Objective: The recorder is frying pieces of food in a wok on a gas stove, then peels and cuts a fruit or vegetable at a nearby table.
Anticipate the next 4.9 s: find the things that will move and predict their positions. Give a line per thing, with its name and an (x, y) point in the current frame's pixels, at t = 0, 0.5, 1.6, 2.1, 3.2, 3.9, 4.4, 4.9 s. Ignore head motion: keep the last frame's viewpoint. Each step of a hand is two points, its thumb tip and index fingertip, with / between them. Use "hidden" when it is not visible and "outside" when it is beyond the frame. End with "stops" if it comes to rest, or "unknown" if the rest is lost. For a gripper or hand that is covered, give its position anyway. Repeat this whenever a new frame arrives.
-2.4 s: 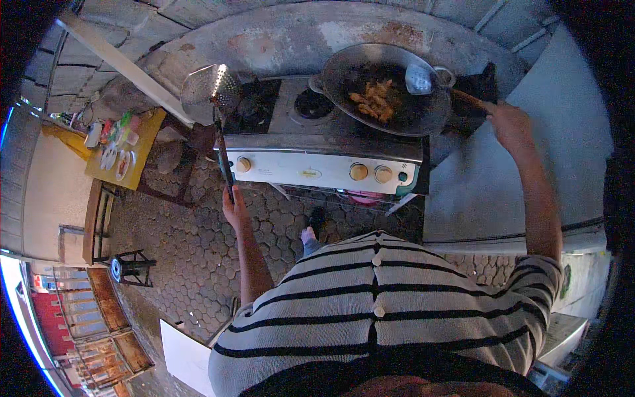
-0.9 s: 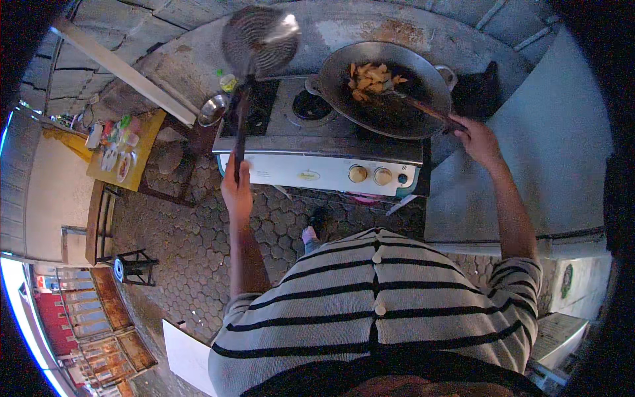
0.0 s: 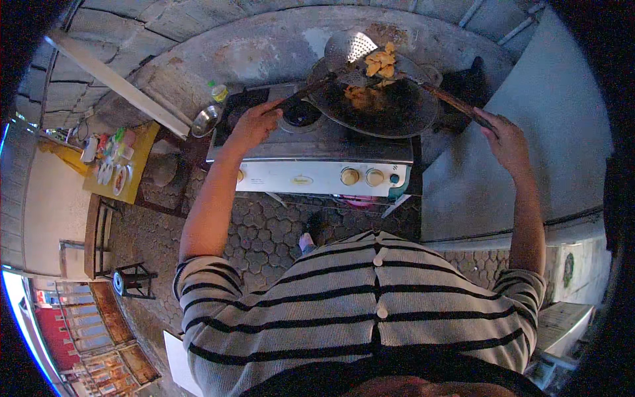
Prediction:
perforated metal skimmer with wooden handle: (337, 69) (324, 56) (310, 42) (297, 30) (303, 28) (305, 29) (325, 47) (321, 53)
metal spatula with wooden handle: (429, 87) (424, 107) (419, 74) (422, 81) (391, 101) (395, 103) (438, 97) (413, 115)
golden fried food pieces: (378, 66) (368, 97) (366, 95) (366, 95) (359, 94) stops
left hand: (278, 112)/(281, 103) (272, 114)/(268, 98) (255, 101)/(251, 86) (242, 95)/(238, 82) (242, 90)/(239, 78) (244, 91)/(242, 79) (264, 84)/(267, 70) (283, 63)/(288, 57)
right hand: (485, 131)/(480, 109) (483, 136)/(471, 118) (466, 123)/(460, 100) (452, 133)/(456, 128) (422, 141)/(419, 119) (431, 142)/(426, 118) (471, 136)/(472, 120) (445, 129)/(445, 126)

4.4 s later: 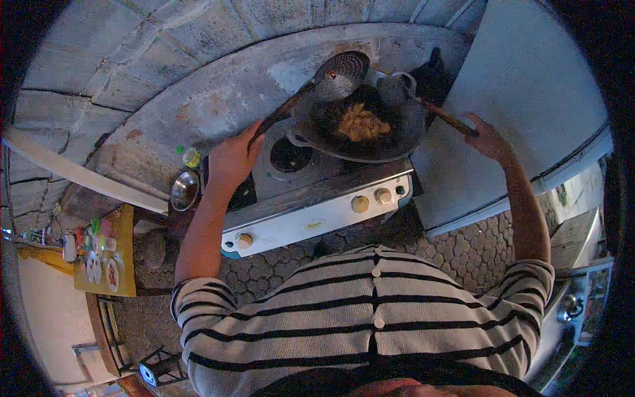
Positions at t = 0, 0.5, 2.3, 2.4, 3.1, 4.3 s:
perforated metal skimmer with wooden handle: (316, 83) (318, 91) (314, 99) (312, 100) (310, 114) (314, 102)
metal spatula with wooden handle: (427, 105) (415, 132) (399, 137) (397, 136) (381, 103) (384, 108)
golden fried food pieces: (362, 123) (363, 124) (356, 118) (355, 118) (346, 118) (345, 113)
left hand: (261, 138)/(256, 121) (281, 111)/(280, 102) (279, 95)/(270, 91) (280, 93)/(269, 89) (273, 108)/(262, 106) (281, 101)/(270, 94)
right hand: (465, 133)/(460, 117) (448, 137)/(446, 134) (423, 149)/(418, 138) (422, 148)/(417, 137) (428, 132)/(417, 117) (426, 131)/(418, 119)

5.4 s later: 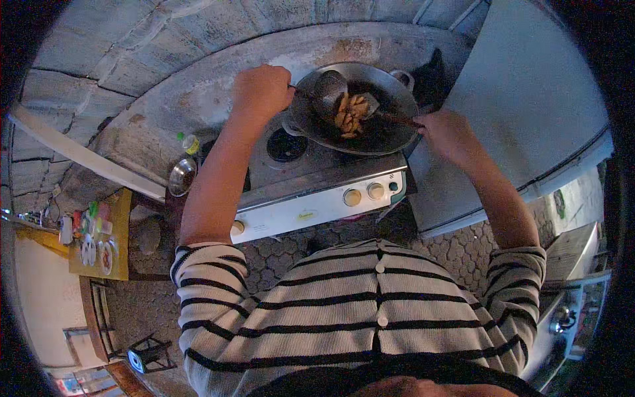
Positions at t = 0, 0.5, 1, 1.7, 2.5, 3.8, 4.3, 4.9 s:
perforated metal skimmer with wooden handle: (317, 93) (310, 94) (299, 97) (310, 94) (323, 86) (305, 79) (171, 161) (184, 191)
metal spatula with wooden handle: (389, 116) (410, 94) (380, 136) (385, 101) (393, 120) (399, 130) (394, 132) (394, 132)
left hand: (291, 92)/(281, 85) (278, 90)/(269, 84) (264, 90)/(257, 83) (282, 91)/(272, 85) (284, 124)/(277, 115) (257, 154)/(249, 150) (173, 224)/(174, 223) (189, 222)/(187, 224)
right hand: (422, 129)/(425, 128) (453, 116)/(442, 103) (417, 150)/(414, 139) (434, 127)/(422, 115) (433, 146)/(416, 132) (440, 161)/(435, 138) (453, 134)/(454, 116) (437, 156)/(444, 144)

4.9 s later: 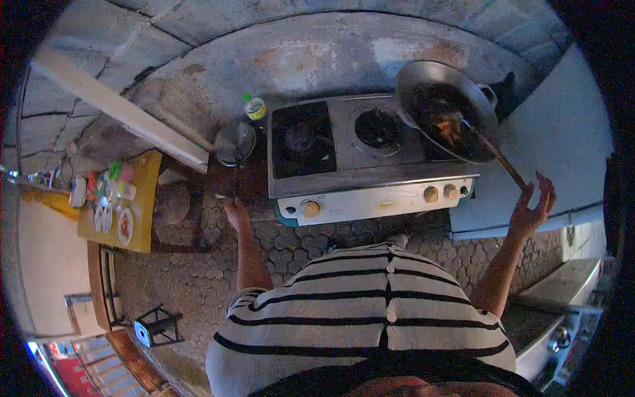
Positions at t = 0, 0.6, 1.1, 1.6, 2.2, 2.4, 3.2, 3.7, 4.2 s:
perforated metal skimmer with wooden handle: (236, 159) (235, 152) (270, 109) (433, 75) (446, 89) (443, 95) (429, 104) stops
metal spatula with wooden handle: (490, 148) (489, 145) (502, 119) (510, 132) (483, 146) (488, 146) (513, 120) (506, 137) (507, 126)
golden fried food pieces: (447, 129) (447, 129) (447, 129) (447, 129) (447, 116) (448, 116) (458, 123) stops
left hand: (239, 194)/(235, 195) (234, 187)/(241, 192) (255, 202)/(245, 209) (383, 96)/(374, 85) (429, 82)/(420, 73) (420, 79)/(409, 72) (396, 90)/(380, 83) (393, 85)/(380, 76) (387, 90)/(372, 81)
right hand: (532, 184)/(540, 177) (509, 180)/(518, 164) (529, 155)/(529, 145) (532, 127)/(529, 123) (497, 162)/(493, 152) (502, 160)/(499, 151) (531, 136)/(525, 126) (525, 149)/(522, 141) (523, 143)/(520, 135)

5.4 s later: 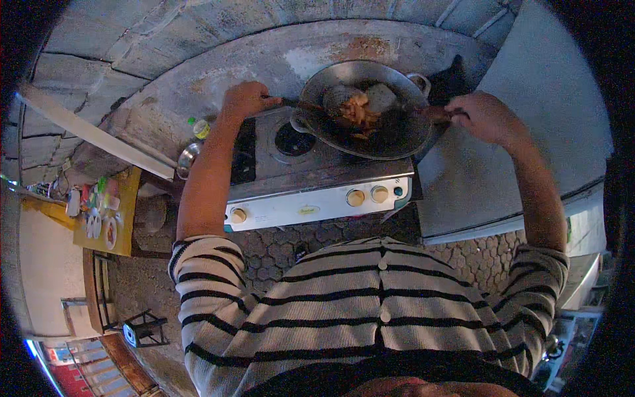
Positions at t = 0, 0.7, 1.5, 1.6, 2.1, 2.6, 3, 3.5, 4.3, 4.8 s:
perforated metal skimmer with wooden handle: (325, 104) (324, 91) (324, 77) (323, 74) (309, 67) (322, 87) (325, 90) (318, 81) (311, 77) (304, 86)
metal spatula with wooden handle: (417, 109) (425, 134) (390, 133) (388, 131) (406, 126) (416, 92) (427, 74) (400, 122) (388, 117) (440, 95)
golden fried food pieces: (356, 112) (359, 87) (358, 69) (358, 66) (342, 58) (355, 83) (360, 85) (353, 74) (345, 67) (334, 76)
left hand: (279, 102)/(262, 99) (258, 93)/(248, 96) (254, 85)/(245, 88) (255, 82)/(246, 85) (246, 79)/(238, 82) (263, 89)/(252, 91) (264, 97)/(255, 98) (251, 93)/(243, 96) (242, 94)/(232, 99) (240, 99)/(228, 101)
right hand: (457, 123)/(453, 112) (462, 143)/(460, 134) (419, 160)/(420, 155) (417, 158)/(420, 151) (449, 161)/(450, 151) (460, 126)/(459, 111) (473, 122)/(469, 106) (439, 142)/(437, 132) (422, 136)/(422, 129) (483, 124)/(482, 115)

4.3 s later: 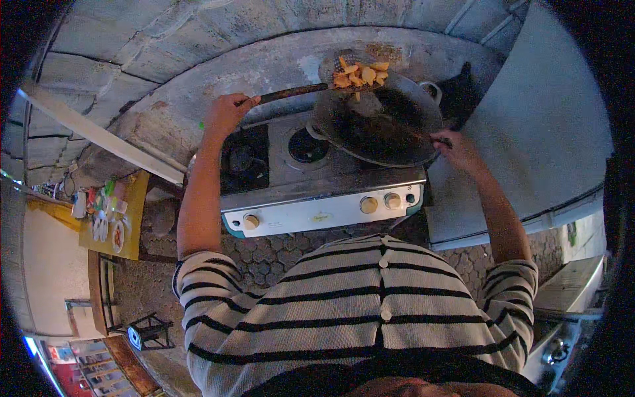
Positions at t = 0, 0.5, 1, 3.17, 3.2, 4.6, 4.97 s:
perforated metal skimmer with wooden handle: (327, 84) (320, 93) (325, 100) (350, 101) (354, 102) (349, 103) (329, 99)
metal spatula with wooden handle: (402, 125) (454, 104) (443, 114) (425, 126) (423, 126) (419, 144) (419, 144)
golden fried food pieces: (360, 74) (349, 83) (357, 87) (383, 90) (385, 91) (379, 90) (360, 85)
left hand: (259, 99)/(247, 104) (256, 104)/(243, 106) (261, 118)/(249, 121) (274, 118)/(261, 120) (276, 118)/(262, 120) (282, 122)/(268, 124) (263, 118)/(254, 121)
right hand: (435, 144)/(435, 137) (494, 133)/(493, 123) (484, 139)/(482, 129) (476, 157)/(471, 141) (474, 158)/(469, 141) (479, 162)/(483, 146) (463, 171)/(467, 158)

